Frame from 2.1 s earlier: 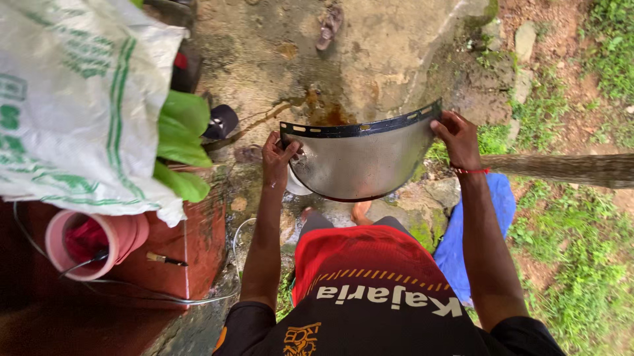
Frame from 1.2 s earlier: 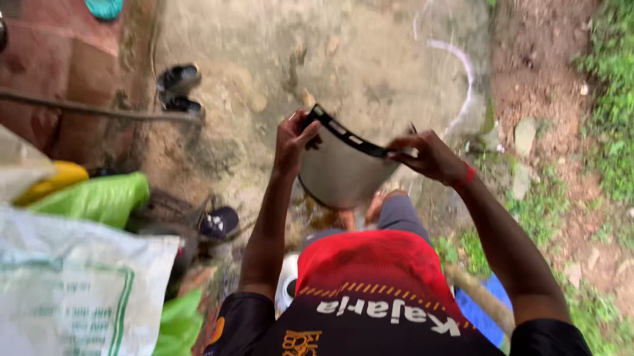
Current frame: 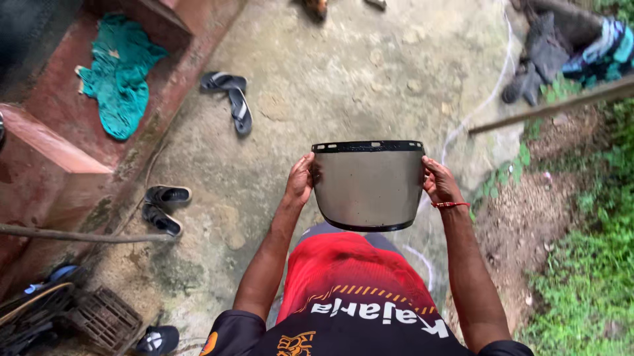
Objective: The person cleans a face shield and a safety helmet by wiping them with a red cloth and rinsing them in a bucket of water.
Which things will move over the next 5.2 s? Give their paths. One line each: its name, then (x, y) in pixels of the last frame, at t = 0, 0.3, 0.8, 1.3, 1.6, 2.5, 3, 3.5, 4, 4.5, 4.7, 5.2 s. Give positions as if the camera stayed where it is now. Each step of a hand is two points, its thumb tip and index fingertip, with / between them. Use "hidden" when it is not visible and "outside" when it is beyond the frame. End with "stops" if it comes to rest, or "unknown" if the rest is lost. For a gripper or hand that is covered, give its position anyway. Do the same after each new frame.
mesh face shield with black rim: (369, 186) (357, 98) outside outside outside outside outside outside outside outside outside (444, 16)
orange safety helmet with black headband: hidden hidden hidden outside outside outside outside outside (415, 6) (450, 97) (455, 116) (438, 155)
left hand: (309, 153)/(314, 151) (298, 66)/(306, 64) outside outside outside outside outside outside outside outside (440, 7)/(454, 8) (498, 41)/(479, 62)
right hand: (426, 157)/(420, 156) (410, 50)/(400, 48) outside outside outside outside outside outside outside (493, 7)/(493, 18) (508, 18)/(513, 27) (513, 59)/(508, 70)

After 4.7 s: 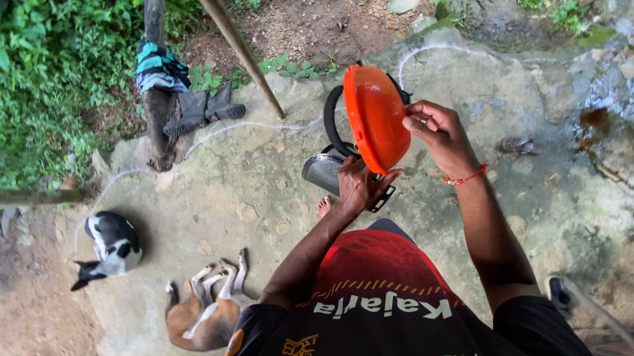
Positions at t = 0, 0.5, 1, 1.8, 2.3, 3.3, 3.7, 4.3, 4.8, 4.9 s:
mesh face shield with black rim: (339, 176) (388, 169) (510, 139) outside outside outside hidden hidden hidden hidden
orange safety helmet with black headband: (376, 117) (411, 106) (485, 107) (598, 33) outside outside outside outside outside outside
left hand: (399, 174)/(386, 166) (386, 120)/(387, 124) (517, 52)/(506, 75) outside outside outside outside outside outside outside
right hand: (405, 122)/(402, 115) (463, 94)/(462, 92) (606, 64)/(602, 61) outside outside outside outside outside outside outside

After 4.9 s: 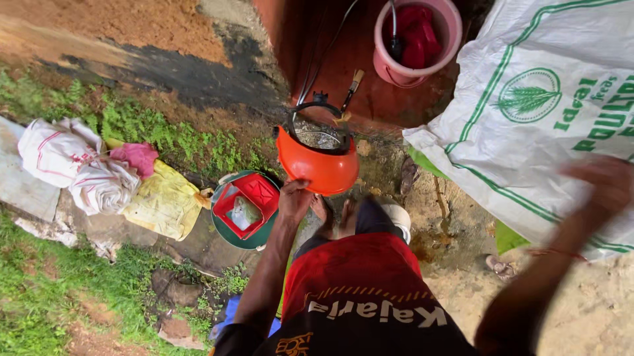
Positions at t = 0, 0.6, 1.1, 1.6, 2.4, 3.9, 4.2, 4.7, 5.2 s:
orange safety helmet with black headband: (318, 163) (330, 153) (347, 139) (348, 127) (360, 124) (306, 88) (302, 82) (281, 77) (308, 98)
red cloth: (418, 38) (417, 32) (439, 30) (438, 57) (446, 28) (300, 88) (336, 120) (298, 100) (265, 56)
left hand: (306, 182)/(306, 166) (322, 173)/(321, 160) (342, 156)/(340, 144) (345, 143)/(339, 132) (349, 135)/(345, 129) (299, 106)/(312, 90) (283, 100)/(296, 79) (277, 100)/(295, 88) (278, 99)/(291, 81)
right hand: (528, 167)/(539, 160) (416, 58)/(416, 10) (437, 21)/(436, 13) (422, 48)/(424, 55) outside (314, 103)/(299, 81) (338, 134)/(323, 106) (301, 103)/(291, 86) (269, 71)/(262, 51)

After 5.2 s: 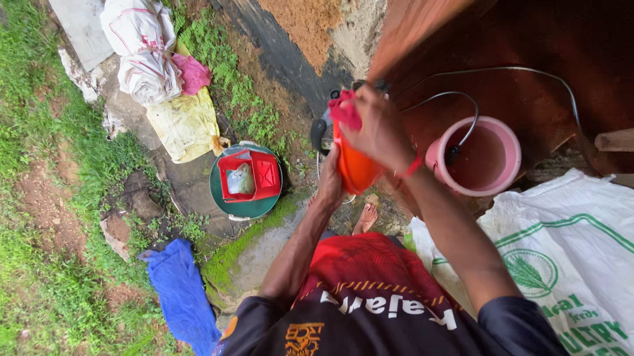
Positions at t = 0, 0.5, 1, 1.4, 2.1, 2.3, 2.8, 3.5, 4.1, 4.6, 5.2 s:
orange safety helmet with black headband: (355, 158) (335, 144) (330, 137) (327, 147) (314, 155) (309, 154) (314, 144) (322, 162) (320, 161) (312, 148) (341, 173)
red cloth: (346, 111) (352, 175) (331, 171) (359, 185) (367, 149) (338, 150) (322, 165) (368, 175) (359, 151) (340, 159) (318, 138)
left hand: (332, 144)/(352, 135) (311, 140)/(334, 129) (304, 144)/(323, 131) (282, 138)/(303, 123) (269, 150)/(285, 133) (276, 154)/(294, 136) (292, 154)/(313, 135) (281, 130)/(322, 121) (286, 151)/(318, 137) (274, 143)/(308, 126) (298, 142)/(330, 127)
right hand: (341, 127)/(347, 110) (354, 188)/(348, 165) (329, 186)/(320, 165) (352, 198)/(351, 176) (357, 158)/(354, 137) (339, 164)/(333, 141) (317, 186)/(317, 158) (354, 180)/(352, 154) (368, 150)/(361, 120) (329, 194)/(316, 176) (314, 152)/(305, 136)

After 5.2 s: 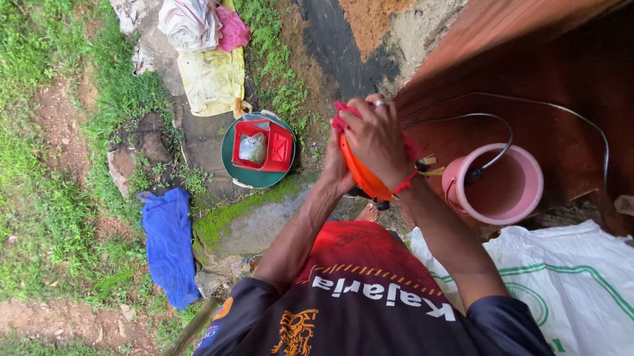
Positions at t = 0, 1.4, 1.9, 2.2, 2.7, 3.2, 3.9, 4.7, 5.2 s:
orange safety helmet with black headband: (363, 166) (366, 130) (372, 123) (352, 123) (361, 133) (335, 121) (350, 135) (361, 134) (355, 125)
red cloth: (355, 123) (365, 166) (387, 170) (363, 178) (409, 186) (369, 169) (385, 170) (407, 170) (366, 152)
left hand: (330, 124)/(364, 117) (366, 145)/(377, 139) (376, 137)/(386, 127) (359, 125)/(376, 128) (363, 124)/(378, 124) (351, 122)/(354, 122) (332, 113)/(362, 119) (347, 127)/(376, 126) (367, 146)/(377, 146)
right hand: (346, 135)/(342, 118) (360, 185)/(361, 160) (379, 157)/(386, 140) (363, 185)/(363, 162) (441, 182)/(438, 165) (365, 180)/(364, 157) (376, 179)/(377, 159) (401, 174)/(403, 154) (365, 160)/(368, 144)

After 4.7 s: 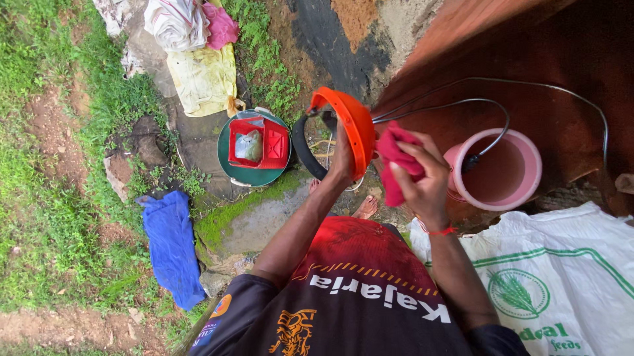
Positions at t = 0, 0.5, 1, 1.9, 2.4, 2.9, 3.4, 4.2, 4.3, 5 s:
orange safety helmet with black headband: (352, 127) (346, 118) (338, 105) (364, 117) (362, 119) (362, 117) (375, 132) (358, 117) (363, 122) (355, 140)
red cloth: (397, 161) (355, 145) (367, 139) (384, 145) (394, 158) (369, 165) (450, 164) (392, 162) (409, 151) (373, 158)
left hand: (337, 120)/(366, 117) (359, 138)/(370, 137) (359, 127)/(365, 122) (367, 142)/(375, 131) (385, 140)/(377, 114) (358, 123)/(366, 112) (351, 113)/(364, 105) (354, 107)/(361, 92) (359, 118)/(368, 106) (379, 154)/(382, 146)
right hand: (391, 166)/(393, 145) (355, 153)/(356, 137) (363, 119)/(370, 117) (374, 140)/(383, 128) (378, 119)/(394, 118) (364, 151)/(374, 141) (493, 140)/(480, 125) (390, 175)/(403, 148) (404, 162)/(416, 134) (369, 176)/(374, 144)

